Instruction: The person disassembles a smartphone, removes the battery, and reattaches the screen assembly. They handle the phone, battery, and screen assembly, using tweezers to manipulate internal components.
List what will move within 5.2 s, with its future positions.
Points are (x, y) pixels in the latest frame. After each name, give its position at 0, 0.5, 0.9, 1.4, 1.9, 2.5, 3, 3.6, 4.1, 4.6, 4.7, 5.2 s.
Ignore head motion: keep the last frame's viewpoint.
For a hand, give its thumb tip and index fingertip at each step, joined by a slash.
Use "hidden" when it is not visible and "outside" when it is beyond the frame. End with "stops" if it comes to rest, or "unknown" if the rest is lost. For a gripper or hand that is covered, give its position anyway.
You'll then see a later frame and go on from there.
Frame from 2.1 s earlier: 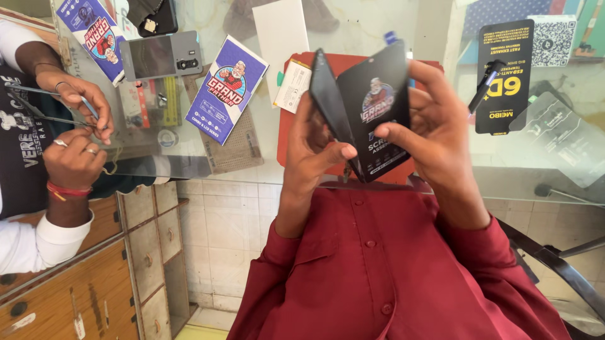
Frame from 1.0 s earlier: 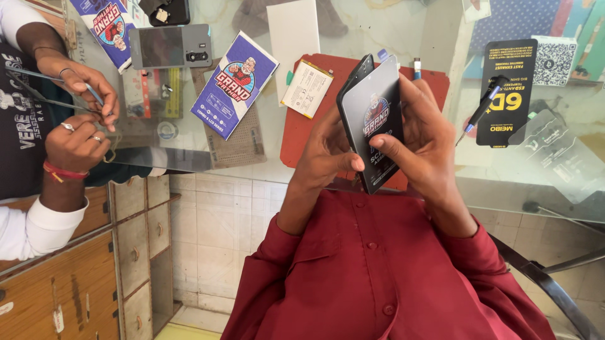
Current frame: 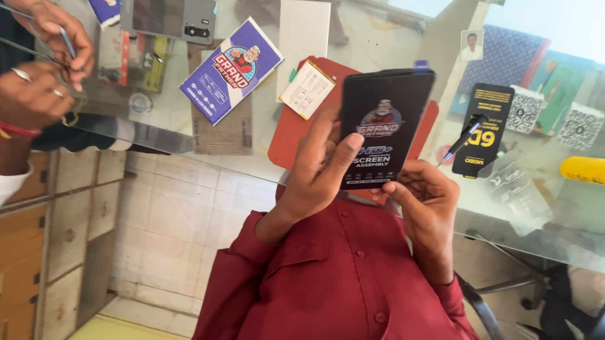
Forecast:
opened smartphone with screen assembly: (383, 128) (395, 138) (387, 133) (354, 97) (362, 113) (389, 81) (363, 82) (351, 83) (345, 92) (357, 88) (356, 88) (334, 82)
left hand: (353, 138)/(356, 104) (372, 127)/(368, 95) (364, 120)/(353, 104) (302, 87)/(283, 81) (314, 74)/(307, 51) (374, 104)/(361, 51) (351, 110)/(311, 43) (396, 121)/(322, 59) (393, 131)/(317, 84) (398, 138)/(326, 75) (398, 137)/(326, 74) (373, 116)/(299, 64)
right hand: (389, 182)/(390, 170) (399, 189)/(398, 172) (407, 183)/(406, 170) (402, 163)/(409, 153) (403, 162)/(416, 151) (386, 163)/(385, 160) outside (508, 199)/(512, 157) (403, 148)/(422, 137) (413, 145)/(430, 138) (411, 144)/(424, 144) (409, 143)/(423, 139)

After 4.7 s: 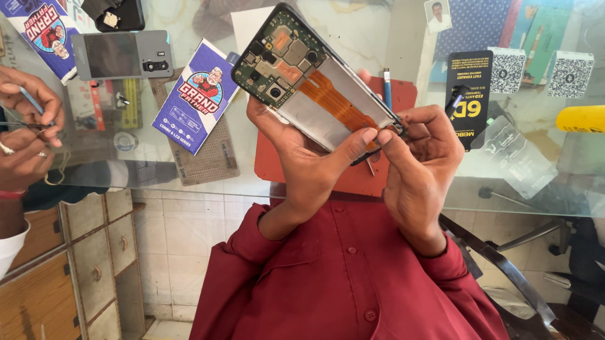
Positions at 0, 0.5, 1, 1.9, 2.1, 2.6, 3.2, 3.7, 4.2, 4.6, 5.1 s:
opened smartphone with screen assembly: (317, 87) (294, 85) (303, 78) (307, 76) (306, 80) (309, 101) (305, 91) (309, 92) (316, 86) (298, 83) (305, 90)
left hand: (367, 128)/(283, 82) (340, 111)/(256, 75) (345, 99)/(266, 64) (349, 101)/(272, 58) (349, 106)/(266, 65) (357, 121)/(269, 82) (353, 118)/(274, 76) (356, 115)/(275, 79) (366, 119)/(289, 65) (354, 123)/(270, 73) (365, 136)/(280, 86)
right hand: (384, 130)/(397, 127) (380, 131)/(393, 124) (360, 128)/(372, 105) (364, 131)/(361, 124) (407, 123)/(420, 94) (382, 119)/(393, 98) (377, 122)/(390, 102) (382, 118)/(394, 99) (383, 118)/(403, 107) (379, 122)/(380, 105) (390, 129)/(396, 123)

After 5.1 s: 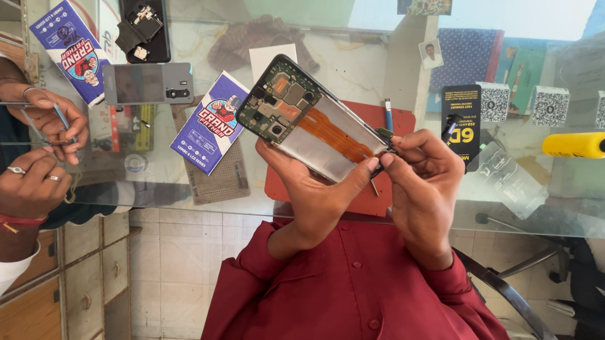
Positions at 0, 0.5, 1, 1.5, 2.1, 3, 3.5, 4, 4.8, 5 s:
opened smartphone with screen assembly: (313, 122) (315, 123) (315, 129) (323, 125) (349, 79) (356, 70) (353, 75) (360, 74) (319, 115) (321, 118)
left hand: (367, 162)/(292, 118) (350, 156)/(288, 117) (354, 162)/(287, 125) (359, 160)/(303, 117) (394, 151)/(322, 96) (381, 147)/(385, 127) (382, 144)/(380, 128) (380, 145)/(372, 121) (368, 143)/(296, 100) (367, 144)/(297, 104)
right hand: (389, 157)/(394, 151) (391, 160)/(394, 146) (383, 160)/(394, 149) (386, 160)/(400, 154) (396, 128)/(412, 122) (402, 141)/(419, 133) (398, 142)/(415, 136) (400, 142)/(420, 137) (381, 141)/(396, 129) (382, 140)/(397, 128)

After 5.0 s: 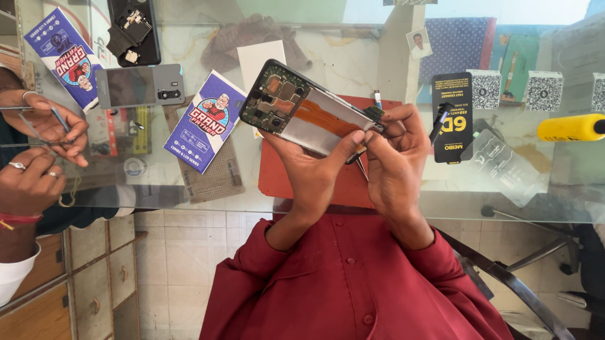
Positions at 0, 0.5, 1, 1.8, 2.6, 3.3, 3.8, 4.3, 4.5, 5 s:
opened smartphone with screen assembly: (308, 111) (297, 113) (301, 118) (288, 132) (287, 152) (283, 149) (291, 125) (321, 159) (327, 182) (347, 202)
left hand: (355, 135)/(283, 99) (339, 132)/(264, 99) (345, 137)/(270, 107) (334, 158)/(250, 128) (339, 167)/(245, 147) (335, 166)/(246, 144) (340, 154)/(265, 123) (286, 146)/(255, 122) (329, 190)/(318, 156) (341, 185)/(335, 150)
right hand: (370, 131)/(384, 118) (372, 131)/(376, 116) (374, 130)/(381, 122) (388, 152)/(381, 138) (383, 151)/(386, 148) (377, 154)/(380, 142) (377, 143)/(386, 140) (366, 143)/(363, 132) (351, 159)/(346, 143) (356, 171)/(349, 136)

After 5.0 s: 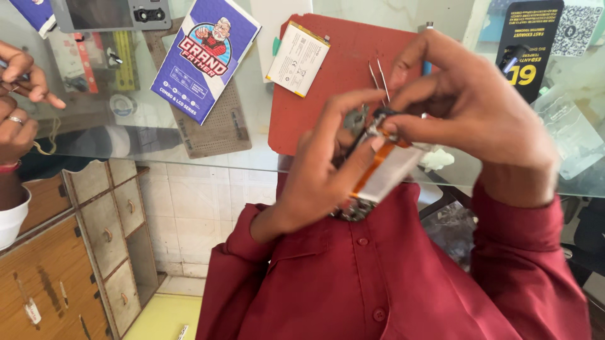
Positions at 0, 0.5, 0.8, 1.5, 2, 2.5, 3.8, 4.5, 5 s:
opened smartphone with screen assembly: (378, 165) (390, 178) (391, 182) (407, 192) (396, 170) (401, 163) (401, 180) (405, 185) (406, 184)
left hand: (373, 145)/(370, 99) (380, 153)/(378, 139) (386, 171)/(378, 158) (396, 191)/(395, 167) (391, 157)/(389, 144) (397, 150)/(396, 142) (394, 160)/(394, 156) (394, 163)/(396, 150) (395, 164)/(403, 149)
right hand: (395, 128)/(393, 82) (399, 154)/(420, 119) (407, 178)/(423, 137) (419, 190)/(425, 171) (419, 158)/(420, 143) (418, 151)/(422, 136) (414, 163)/(427, 153) (410, 168)/(424, 159) (417, 171)/(427, 158)

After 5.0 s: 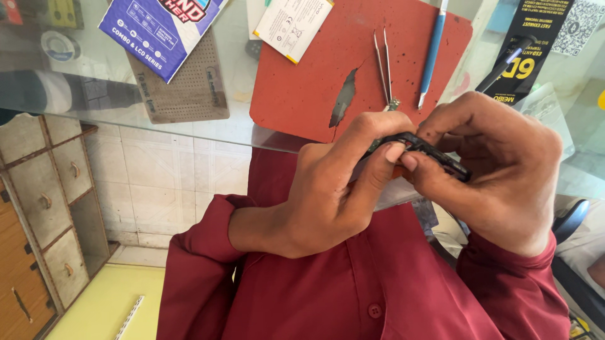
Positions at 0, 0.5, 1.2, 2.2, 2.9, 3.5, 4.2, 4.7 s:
opened smartphone with screen assembly: (402, 170) (408, 167) (420, 159) (433, 148) (438, 155) (424, 150) (427, 152) (389, 147)
left hand: (395, 148)/(405, 131) (402, 144)/(415, 125) (420, 141)/(423, 124) (418, 141)/(424, 122) (409, 170)/(432, 117) (402, 154)/(413, 117) (400, 158)/(414, 124) (367, 115)/(376, 102)
right hand: (412, 156)/(425, 143) (421, 153)/(435, 136) (434, 149)/(445, 135) (446, 134)/(445, 133) (446, 153)/(446, 149) (441, 141)/(440, 139) (431, 145)/(442, 146) (461, 103)/(427, 97)

